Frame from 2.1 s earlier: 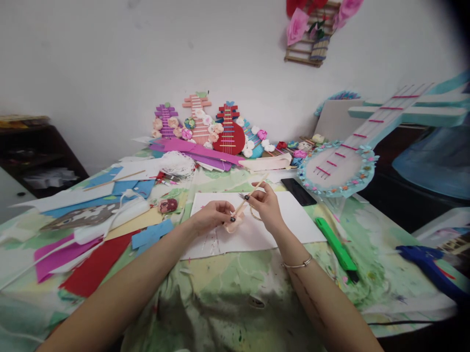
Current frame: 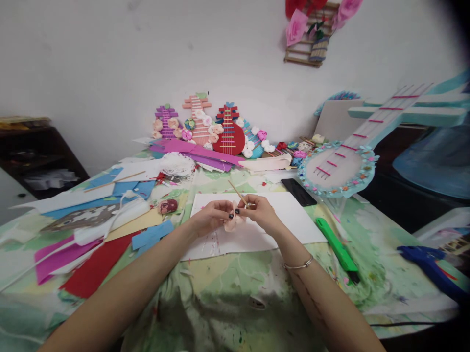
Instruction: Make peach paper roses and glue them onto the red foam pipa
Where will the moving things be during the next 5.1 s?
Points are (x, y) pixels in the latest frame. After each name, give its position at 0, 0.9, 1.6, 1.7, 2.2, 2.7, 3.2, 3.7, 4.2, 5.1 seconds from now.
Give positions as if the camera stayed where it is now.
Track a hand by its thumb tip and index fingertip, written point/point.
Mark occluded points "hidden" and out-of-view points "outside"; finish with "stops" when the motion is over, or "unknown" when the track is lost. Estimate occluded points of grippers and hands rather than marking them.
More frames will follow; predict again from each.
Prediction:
left hand: (233, 219)/(233, 213) (231, 214)/(234, 205) (237, 212)/(235, 211) (239, 215)/(234, 211) (238, 211)/(231, 210) (238, 213)/(233, 210) (238, 213)/(233, 210) (235, 210)/(230, 208) stops

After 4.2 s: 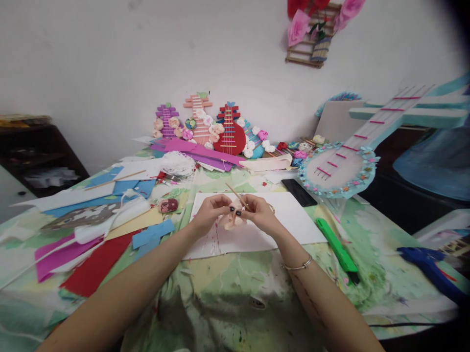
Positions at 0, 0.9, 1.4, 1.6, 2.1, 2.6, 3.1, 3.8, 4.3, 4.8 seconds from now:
thin wooden skewer: (246, 205) (246, 206) (248, 205) (249, 205) (247, 206) (248, 205) (246, 203) (265, 194) (250, 204) (250, 207)
right hand: (236, 213)/(241, 210) (238, 217)/(241, 214) (239, 216)/(244, 212) (241, 217)/(244, 213) (242, 216)/(249, 212) (241, 214)/(248, 211) (241, 208)/(242, 209) (266, 189)/(261, 192) (249, 207)/(243, 204) (247, 208)/(239, 209)

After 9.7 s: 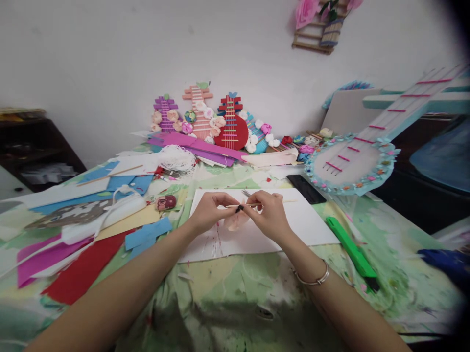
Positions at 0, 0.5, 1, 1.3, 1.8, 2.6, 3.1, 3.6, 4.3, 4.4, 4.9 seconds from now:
left hand: (241, 208)/(239, 207) (242, 207)/(240, 208) (241, 208)/(239, 208) (242, 208)/(239, 211) (238, 210)/(240, 208) (242, 212)/(239, 218) (240, 214)/(237, 219) (241, 214)/(236, 215) (242, 214)/(235, 217) (241, 213)/(234, 216) (240, 210)/(233, 213)

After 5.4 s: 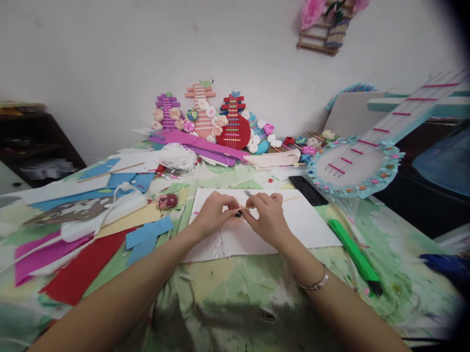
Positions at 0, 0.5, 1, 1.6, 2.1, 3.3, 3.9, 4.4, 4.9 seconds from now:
left hand: (241, 210)/(238, 214) (240, 211)/(242, 214) (242, 211)/(238, 214) (241, 212)/(234, 214) (236, 218)/(235, 214) (242, 205)/(240, 205) (241, 198)/(233, 201) (244, 210)/(235, 204) (245, 212)/(239, 208)
right hand: (245, 208)/(249, 209) (244, 208)/(249, 211) (244, 207)/(249, 210) (244, 210)/(242, 210) (241, 210)/(239, 215) (251, 209)/(243, 210) (251, 207)/(243, 210) (255, 207)/(247, 208) (254, 208)/(246, 208)

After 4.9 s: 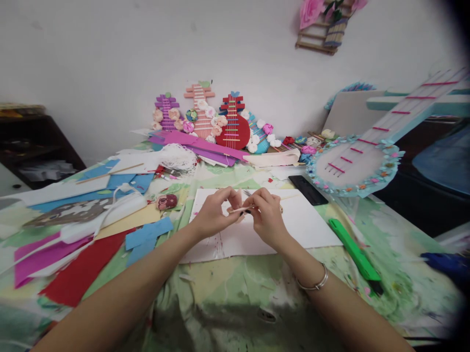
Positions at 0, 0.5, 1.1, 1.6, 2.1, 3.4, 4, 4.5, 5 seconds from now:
thin wooden skewer: (264, 203) (265, 204) (264, 205) (263, 206) (261, 207) stops
left hand: (244, 212)/(238, 208) (248, 210)/(233, 209) (248, 211)/(238, 212) (245, 211)/(240, 213) (243, 211)/(238, 211) (238, 216)/(235, 213) stops
right hand: (254, 208)/(246, 208) (254, 207)/(247, 208) (253, 208)/(245, 210) (252, 209)/(244, 210) (248, 209)/(242, 209) (246, 211)/(242, 212) stops

